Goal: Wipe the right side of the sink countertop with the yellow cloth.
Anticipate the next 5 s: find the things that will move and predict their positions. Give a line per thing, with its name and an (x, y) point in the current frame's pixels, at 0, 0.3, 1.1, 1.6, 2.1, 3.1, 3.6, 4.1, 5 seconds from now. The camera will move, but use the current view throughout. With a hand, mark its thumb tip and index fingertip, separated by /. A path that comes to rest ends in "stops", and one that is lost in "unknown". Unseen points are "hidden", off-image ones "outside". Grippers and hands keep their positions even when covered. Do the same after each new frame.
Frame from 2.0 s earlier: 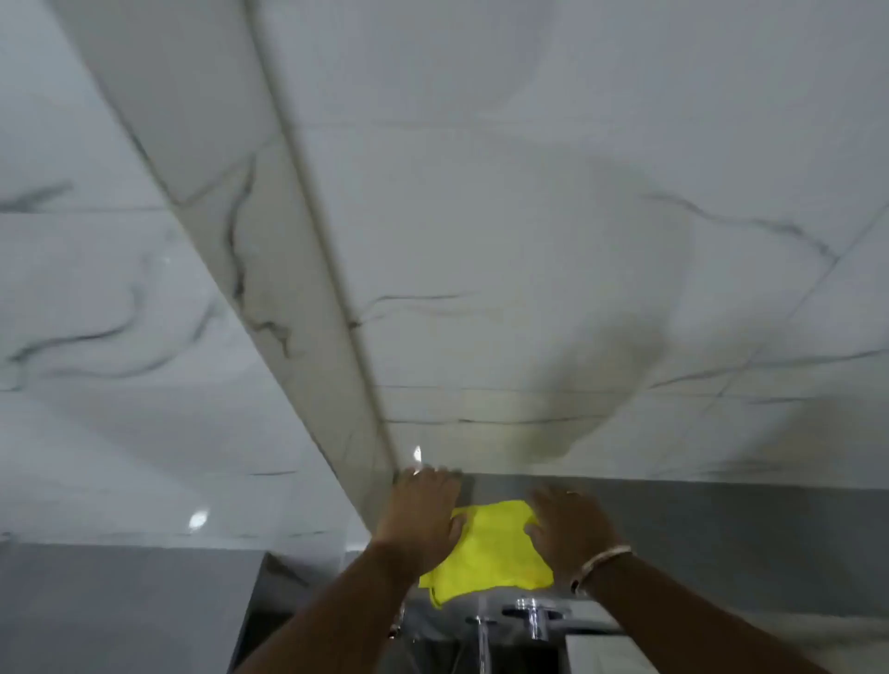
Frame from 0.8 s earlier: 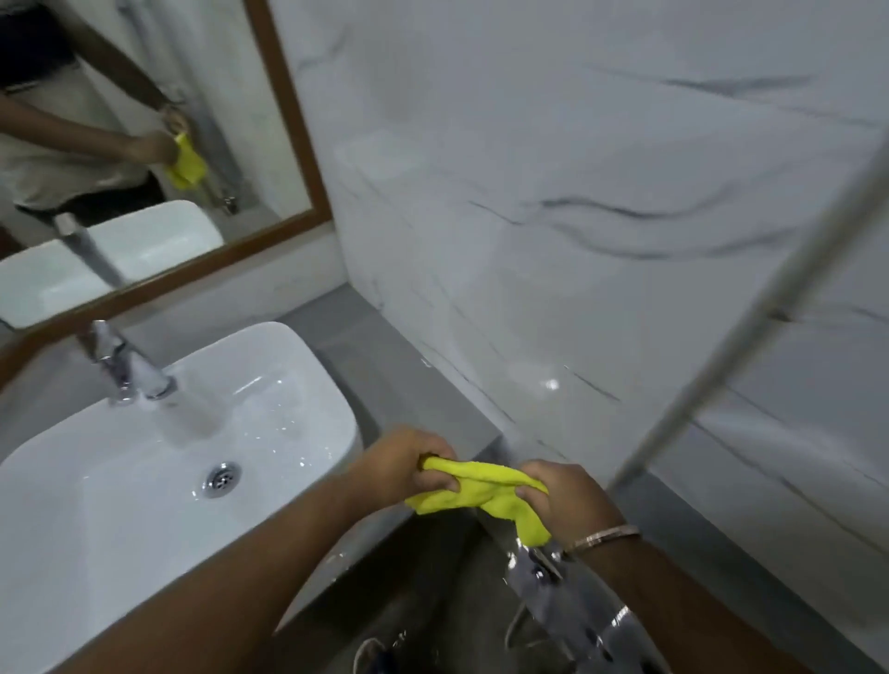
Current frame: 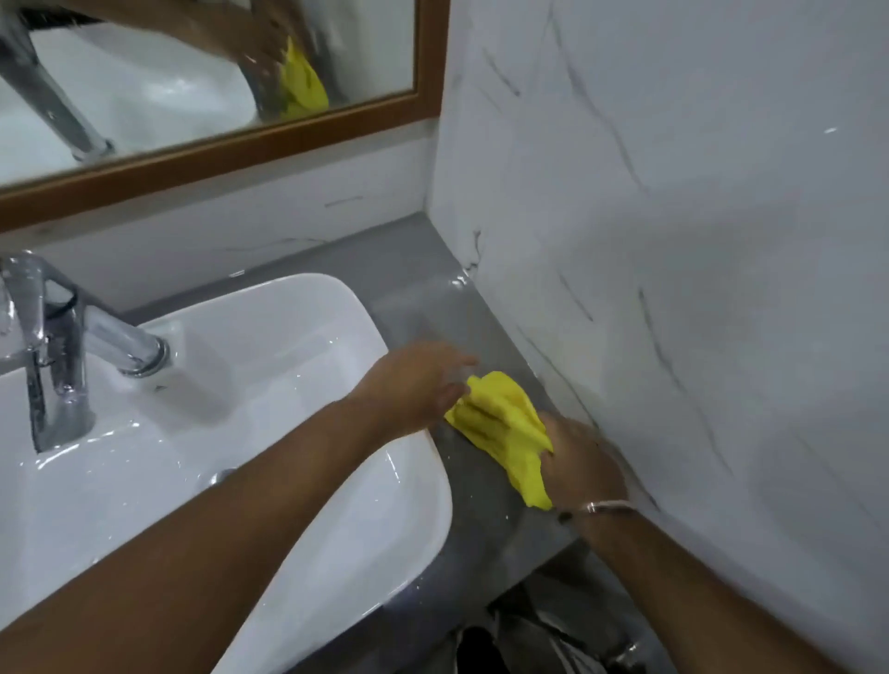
yellow cloth: (506, 428) (511, 412) (470, 370) (503, 418) (513, 422) (491, 456) (509, 473) (547, 456) (509, 502)
left hand: (466, 384)/(474, 362) (456, 439)/(433, 349) (454, 445)/(426, 341) (457, 446)/(425, 343) (454, 446)/(424, 344) (451, 459)/(467, 370) (452, 461)/(464, 371) (454, 462)/(463, 365) (184, 652)/(121, 570)
right hand: (542, 456)/(539, 411) (500, 459)/(496, 404) (446, 392)/(434, 360) (490, 439)/(476, 401) (482, 435)/(487, 396) (459, 506)/(452, 453) (489, 513)/(471, 465) (515, 484)/(517, 443) (481, 533)/(486, 483)

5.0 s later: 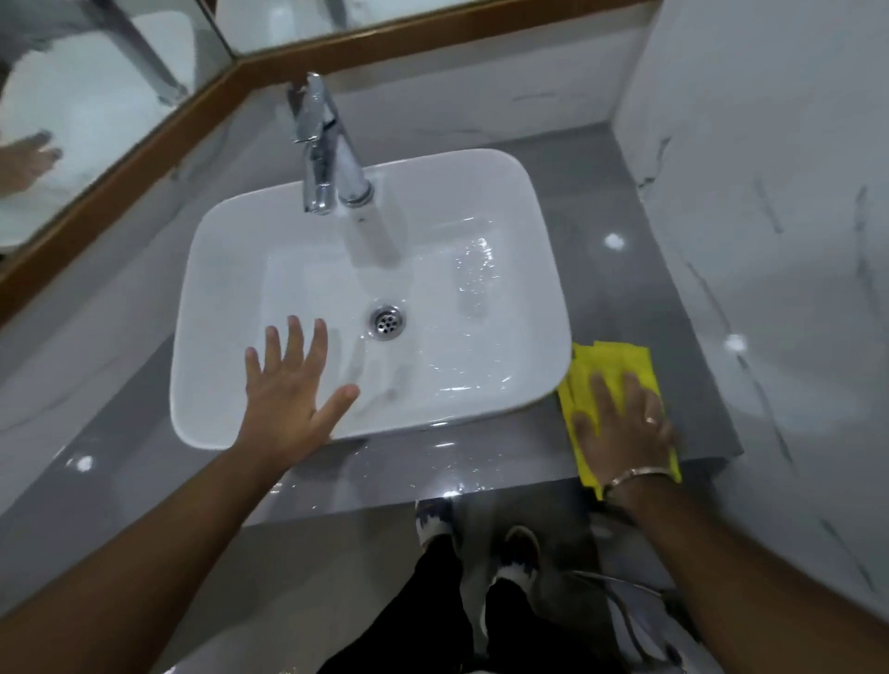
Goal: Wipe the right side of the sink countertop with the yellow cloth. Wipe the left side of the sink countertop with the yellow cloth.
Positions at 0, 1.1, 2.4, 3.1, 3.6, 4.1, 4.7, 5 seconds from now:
yellow cloth: (615, 406) (379, 473) (281, 489) (294, 482) (286, 510) (313, 492) (227, 442) (185, 396)
left hand: (354, 382)/(323, 324) (245, 403)/(239, 336) (251, 401)/(240, 334) (200, 392)/(211, 332) (239, 527)/(226, 479) (316, 533)/(304, 477) (256, 462)/(248, 409) (216, 401)/(197, 376)
right hand: (579, 420)/(597, 383) (352, 505)/(354, 461) (259, 509)/(261, 467) (268, 506)/(284, 450) (144, 477)/(153, 383) (171, 439)/(167, 386) (173, 437)/(175, 389) (171, 439)/(178, 392)

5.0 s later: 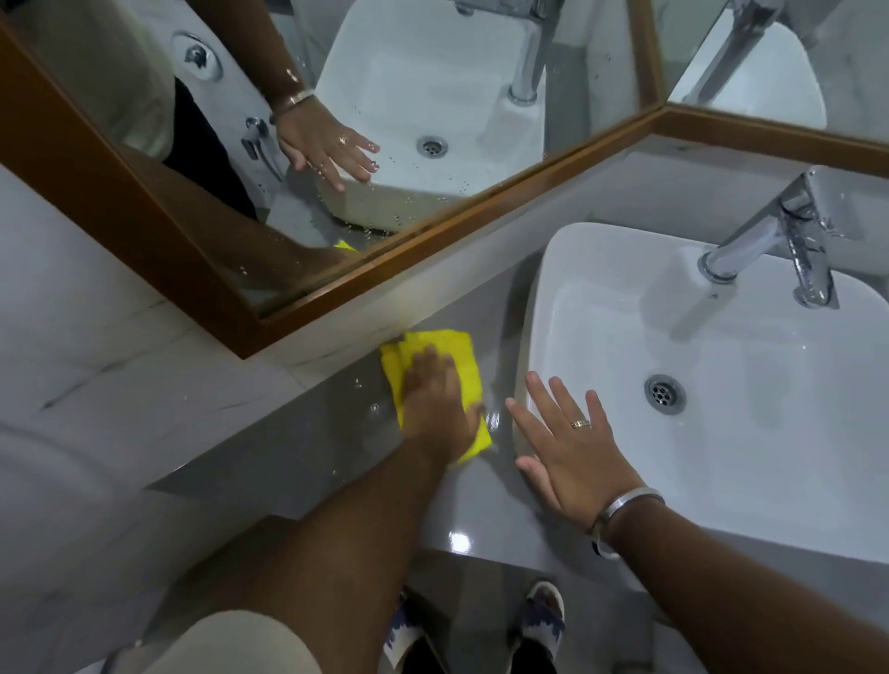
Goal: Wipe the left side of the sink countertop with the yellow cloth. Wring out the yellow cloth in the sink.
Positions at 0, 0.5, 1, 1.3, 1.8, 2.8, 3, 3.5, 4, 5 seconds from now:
yellow cloth: (438, 389) (458, 475) (451, 391) (441, 368) (210, 487) (474, 486) (446, 508) (496, 533) (472, 523) outside
left hand: (478, 409)/(446, 371) (478, 513)/(466, 450) (484, 410)/(474, 363) (472, 378)/(442, 345) (251, 504)/(224, 476) (499, 538)/(516, 488) (447, 549)/(469, 515) (474, 574)/(511, 539) (461, 593)/(437, 506) (749, 372)/(773, 351)
right hand: (519, 457)/(516, 403) (517, 446)/(518, 404) (516, 443)/(516, 404) (515, 445)/(516, 404) (508, 448)/(517, 407) (514, 445)/(518, 405) (515, 448)/(518, 404) (521, 474)/(514, 418) (509, 571)/(503, 506) (838, 460)/(816, 459)

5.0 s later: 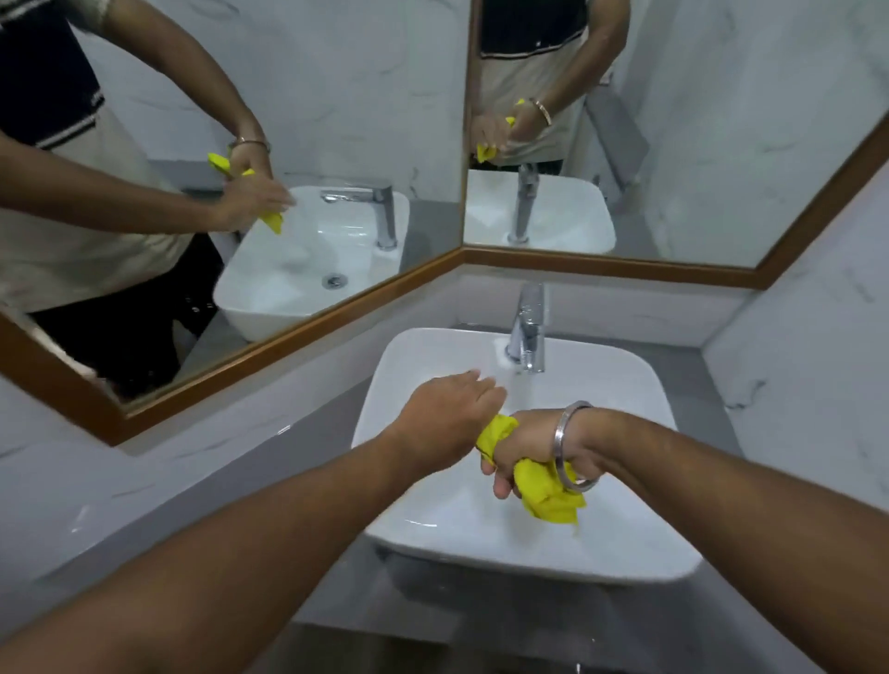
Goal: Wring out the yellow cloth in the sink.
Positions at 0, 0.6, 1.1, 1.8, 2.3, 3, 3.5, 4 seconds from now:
yellow cloth: (531, 470) (531, 441) (530, 430) (521, 420) (515, 441) (481, 431) (535, 448) outside
left hand: (472, 423)/(484, 406) (535, 469)/(524, 468) (550, 455)/(528, 448) (519, 451)/(504, 446) (502, 463)/(493, 439) (479, 378)/(468, 395) (535, 421)/(505, 422) outside
right hand: (495, 476)/(488, 478) (550, 438)/(542, 437) (537, 423)/(530, 413) (527, 423)/(544, 423) (523, 464)/(529, 436) (499, 447)/(515, 418) (609, 458)/(609, 456) outside

